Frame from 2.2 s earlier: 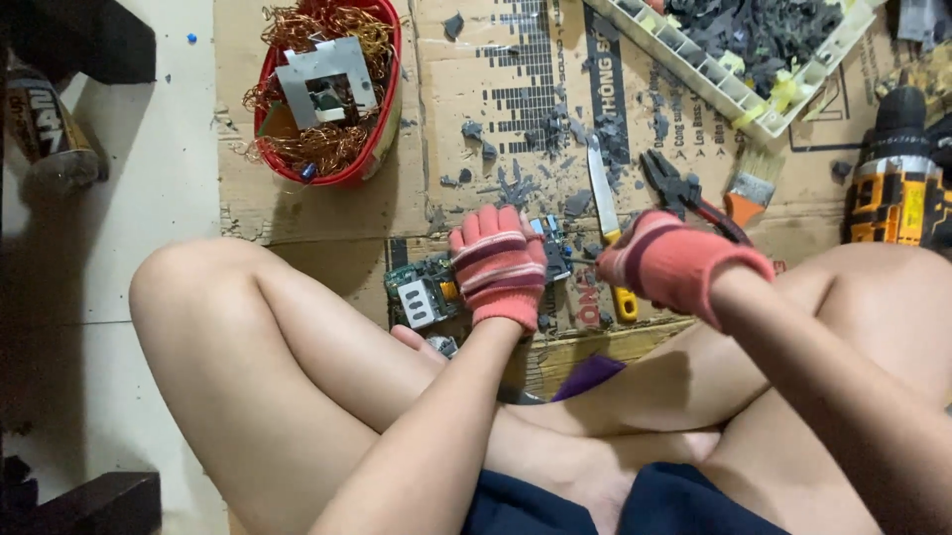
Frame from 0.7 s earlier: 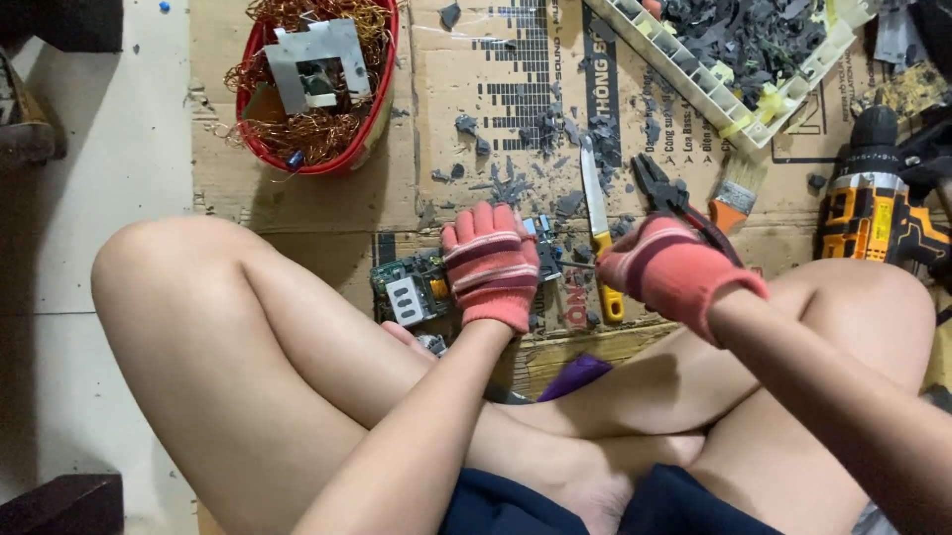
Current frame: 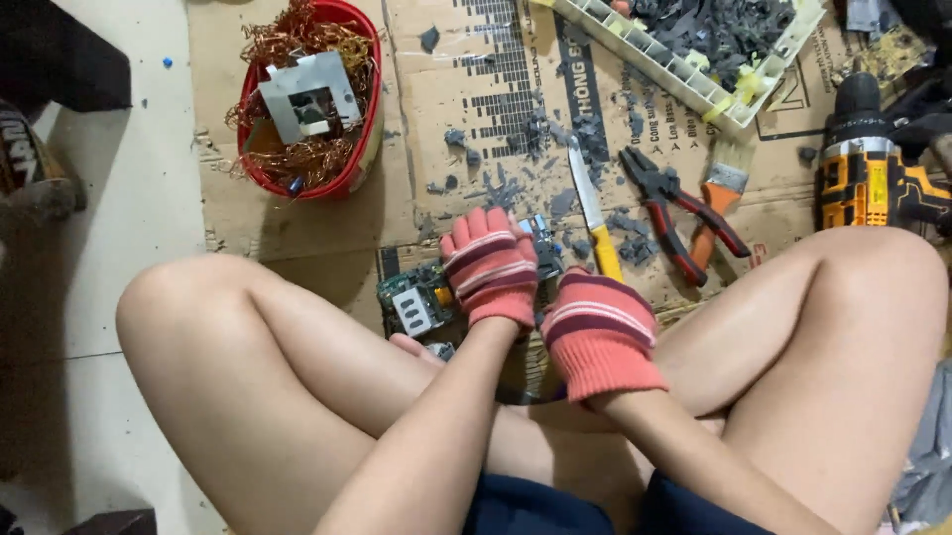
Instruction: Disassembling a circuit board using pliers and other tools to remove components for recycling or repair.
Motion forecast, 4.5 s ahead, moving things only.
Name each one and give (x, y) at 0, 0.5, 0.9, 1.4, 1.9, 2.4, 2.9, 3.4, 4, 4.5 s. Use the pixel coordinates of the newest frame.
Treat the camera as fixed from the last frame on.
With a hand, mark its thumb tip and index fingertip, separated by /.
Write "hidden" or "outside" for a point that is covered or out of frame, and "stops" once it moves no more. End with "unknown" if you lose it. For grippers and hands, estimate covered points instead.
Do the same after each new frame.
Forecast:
small screwdriver with cream handle: (586, 266) (577, 280) (612, 286) (587, 284) (582, 297) (626, 283) (658, 248) (686, 218) (657, 224) (657, 224)
red and black pliers: (669, 205) (669, 205) (669, 205) (669, 205) (669, 205) (669, 205) (669, 205) (669, 205) (669, 205) (701, 170)
left hand: (517, 221)/(506, 229) (514, 217)/(504, 230) (516, 219)/(506, 230) (517, 218)/(504, 225) (516, 219)/(503, 228) (513, 220)/(501, 226) (515, 219)/(505, 227) (515, 219)/(504, 229) (539, 288)/(505, 229) (539, 293)/(497, 233)
right hand: (558, 324)/(571, 308) (586, 322)/(601, 295) (609, 303)/(610, 275) (584, 316)/(588, 282) (603, 315)/(609, 283) (614, 308)/(623, 277) (640, 240)/(653, 208) (694, 237)/(709, 211) (689, 232)/(708, 242) (711, 207)/(714, 192)

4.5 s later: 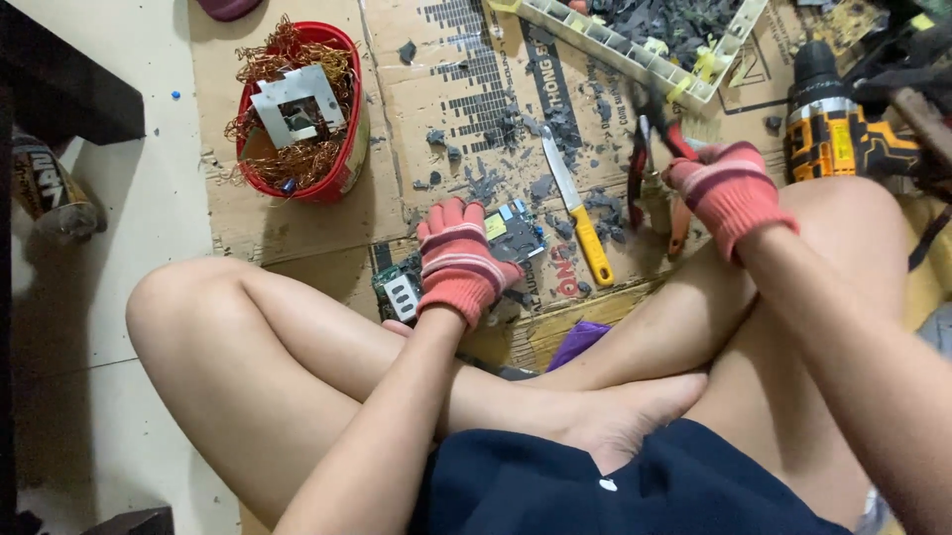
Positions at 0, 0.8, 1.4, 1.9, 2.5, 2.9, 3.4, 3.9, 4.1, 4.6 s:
green circuit board: (460, 262) (453, 259) (431, 245) (430, 246) (426, 253) (432, 251) (430, 240) (426, 239) (425, 236) (425, 229)
red and black pliers: (654, 137) (626, 173) (563, 246) (542, 249) (530, 253) (548, 287) (551, 242) (538, 227) (529, 232) (518, 210)
left hand: (521, 271)/(477, 219) (512, 277)/(473, 202) (491, 253)/(450, 183) (489, 250)/(447, 181) (491, 255)/(454, 188) (500, 259)/(464, 191) (490, 249)/(448, 179) (483, 245)/(445, 176) (485, 245)/(441, 176) (484, 233)/(433, 165)
right hand: (671, 172)/(675, 160) (630, 222)/(582, 185) (595, 305)/(605, 253) (579, 307)/(593, 254) (574, 297)/(594, 289) (627, 309)/(611, 290) (584, 303)/(583, 243) (570, 288)/(583, 255) (556, 282)/(579, 266) (561, 258)/(586, 215)

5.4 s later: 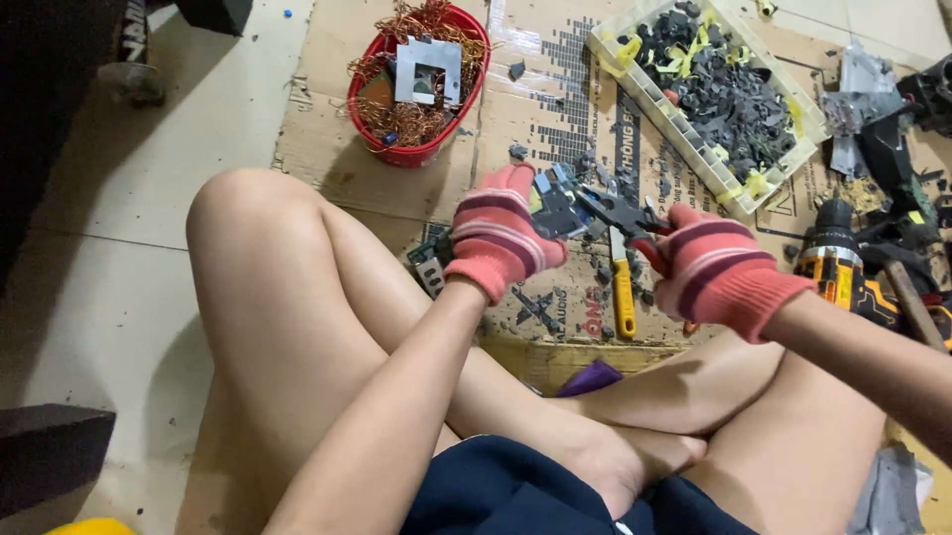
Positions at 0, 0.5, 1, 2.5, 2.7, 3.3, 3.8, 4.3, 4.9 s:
green circuit board: (498, 230) (517, 242) (501, 228) (507, 240) (509, 240) (509, 242) (515, 268) (511, 231) (494, 222)
red and black pliers: (637, 226) (707, 262) (624, 291) (634, 282) (640, 279) (666, 252) (695, 272) (686, 212) (530, 45)
left hand: (564, 246)/(530, 174) (574, 265)/(557, 200) (562, 249)/(535, 175) (562, 274)/(551, 195) (569, 274)/(556, 194) (565, 282)/(555, 204) (569, 318)/(588, 232) (562, 257)/(543, 179) (561, 236)/(522, 159)
right hand: (665, 289)/(662, 256) (730, 304)/(731, 285) (613, 361)/(631, 323) (628, 356)/(637, 326) (635, 338)/(665, 312) (684, 285)/(714, 278) (707, 284)/(740, 266) (675, 270)/(658, 244) (549, 83)/(568, 41)

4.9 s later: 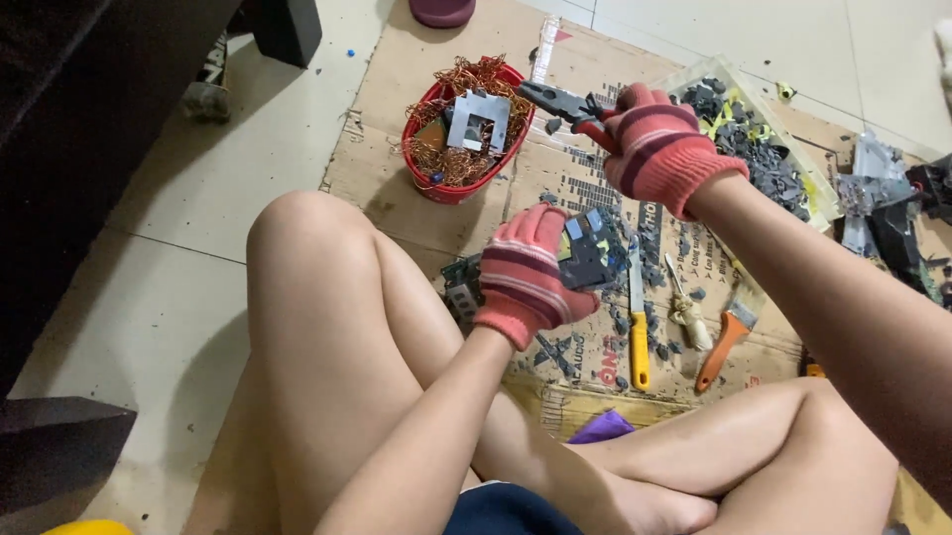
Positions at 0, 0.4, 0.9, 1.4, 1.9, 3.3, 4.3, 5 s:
green circuit board: (533, 270) (535, 273) (544, 276) (551, 282) (549, 285) (539, 258) (547, 297) (532, 286)
red and black pliers: (583, 116) (709, 161) (816, 287) (662, 326) (651, 347) (630, 308) (679, 358) (803, 256)
left hand: (597, 291)/(565, 215) (593, 296)/(571, 223) (599, 302)/(578, 231) (583, 315)/(584, 235) (586, 319)/(585, 238) (573, 281)/(562, 208) (594, 338)/(603, 274) (583, 328)/(582, 263)
right hand: (597, 151)/(617, 116) (696, 196)/(688, 174) (799, 334)/(805, 305) (684, 402)/(685, 340) (655, 413)/(635, 381) (630, 388)/(590, 346) (711, 414)/(692, 386) (776, 245)/(830, 253)

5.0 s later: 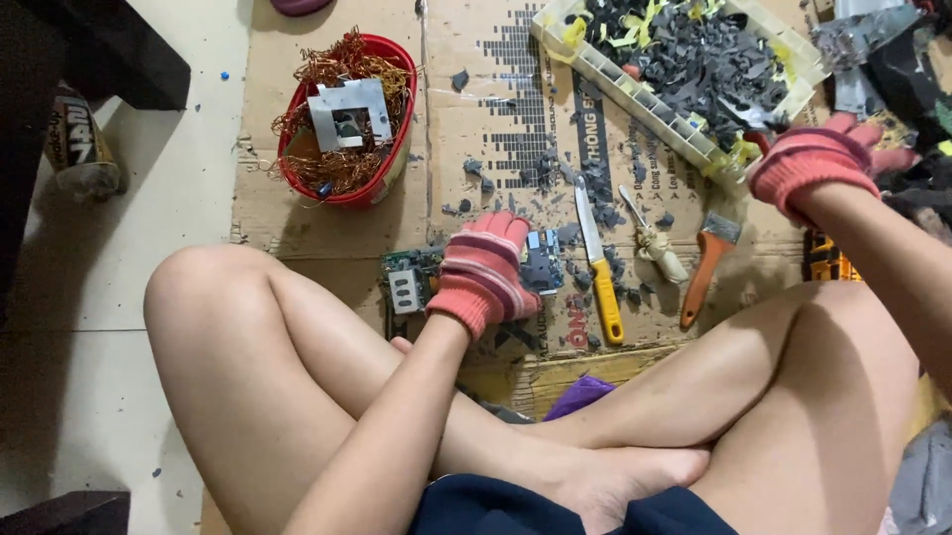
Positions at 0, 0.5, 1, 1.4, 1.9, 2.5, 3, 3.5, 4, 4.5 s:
small screwdriver with cream handle: (652, 238) (652, 238) (656, 229) (623, 302) (618, 304) (617, 280) (612, 273) (601, 286) (599, 306) (565, 334)
red and black pliers: (788, 141) (713, 214) stops
left hand: (538, 300)/(521, 230) (541, 300)/(523, 229) (535, 303)/(521, 240) (521, 245)/(510, 244) (520, 242)/(505, 244) (518, 244)/(504, 246) (518, 246)/(502, 245) (518, 246)/(505, 243) (521, 251)/(509, 245) (523, 241)/(508, 246)
right hand: (747, 140)/(818, 130) (733, 245)/(725, 220) (645, 260)/(676, 236) (626, 319)/(621, 301) (643, 308)/(619, 293) (648, 281)/(620, 278) (613, 264)/(631, 276) (614, 278)/(604, 288) (602, 324)/(596, 315) (560, 356)/(568, 337)

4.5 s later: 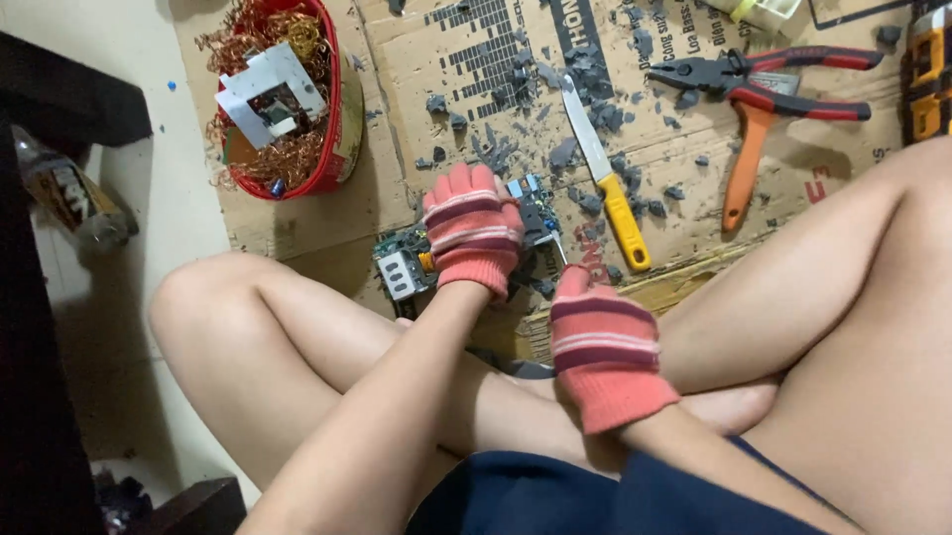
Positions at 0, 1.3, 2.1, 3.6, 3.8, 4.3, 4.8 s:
small screwdriver with cream handle: (571, 278) (610, 213) (596, 207) (607, 257) (603, 246) (566, 276) (588, 262)
right hand: (565, 307)/(577, 280) (641, 210)/(619, 195) (584, 198)/(589, 217) (608, 261)/(618, 253) (602, 249)/(605, 242) (525, 311)/(533, 315) (588, 249)/(577, 271)

